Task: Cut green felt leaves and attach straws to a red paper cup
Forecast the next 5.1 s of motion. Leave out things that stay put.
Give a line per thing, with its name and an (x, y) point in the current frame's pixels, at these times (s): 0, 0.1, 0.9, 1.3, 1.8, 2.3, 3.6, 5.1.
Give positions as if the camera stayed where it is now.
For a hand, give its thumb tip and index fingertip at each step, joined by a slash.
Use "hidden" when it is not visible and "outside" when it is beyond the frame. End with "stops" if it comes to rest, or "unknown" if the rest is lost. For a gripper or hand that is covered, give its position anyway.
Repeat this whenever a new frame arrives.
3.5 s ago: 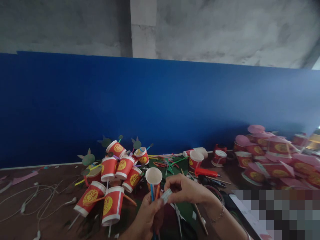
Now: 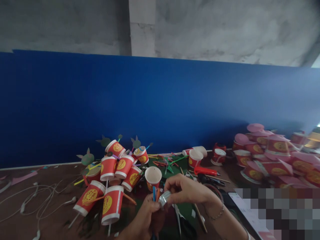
small roll of clear tape: (165, 199) (165, 198) (163, 197) (163, 196) (163, 197) (164, 195) (163, 193) (168, 204)
bunch of blue and orange straws: (154, 211) (155, 211) (154, 212) (155, 211) (155, 211) (154, 212) (154, 213) (158, 221)
left hand: (161, 202)/(163, 205) (161, 204)/(163, 204) (163, 204)/(162, 207) (157, 197)/(160, 205) (161, 202)/(162, 204) (161, 196)/(162, 204) (159, 191)/(160, 202) (164, 199)/(165, 211)
right hand: (166, 204)/(166, 198) (166, 204)/(166, 198) (164, 201)/(164, 198) (164, 200)/(165, 198) (164, 201)/(165, 197) (167, 200)/(166, 199) (169, 194)/(162, 194) (261, 237)/(264, 219)

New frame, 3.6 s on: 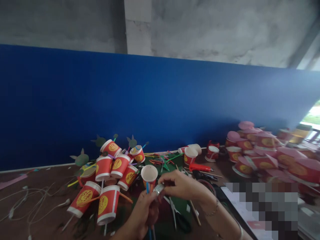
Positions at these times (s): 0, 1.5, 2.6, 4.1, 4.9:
small roll of clear tape: (158, 190) (163, 200) stops
bunch of blue and orange straws: (149, 209) (153, 217) stops
left hand: (155, 188)/(155, 199) (159, 196)/(160, 207) (158, 195)/(160, 208) (160, 201)/(159, 209) (161, 203)/(158, 208)
right hand: (164, 191)/(158, 191) (248, 225)/(251, 209) outside/(257, 228) outside/(268, 231) outside

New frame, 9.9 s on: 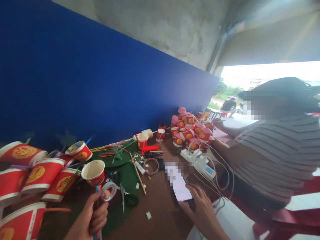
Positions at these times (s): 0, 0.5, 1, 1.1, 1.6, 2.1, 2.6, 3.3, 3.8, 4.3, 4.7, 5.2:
right hand: (183, 200)/(185, 187) (182, 206)/(180, 191) (180, 197)/(180, 179) (182, 196)/(186, 178) (182, 200)/(187, 180) (179, 201)/(183, 184) (179, 201)/(182, 185) stops

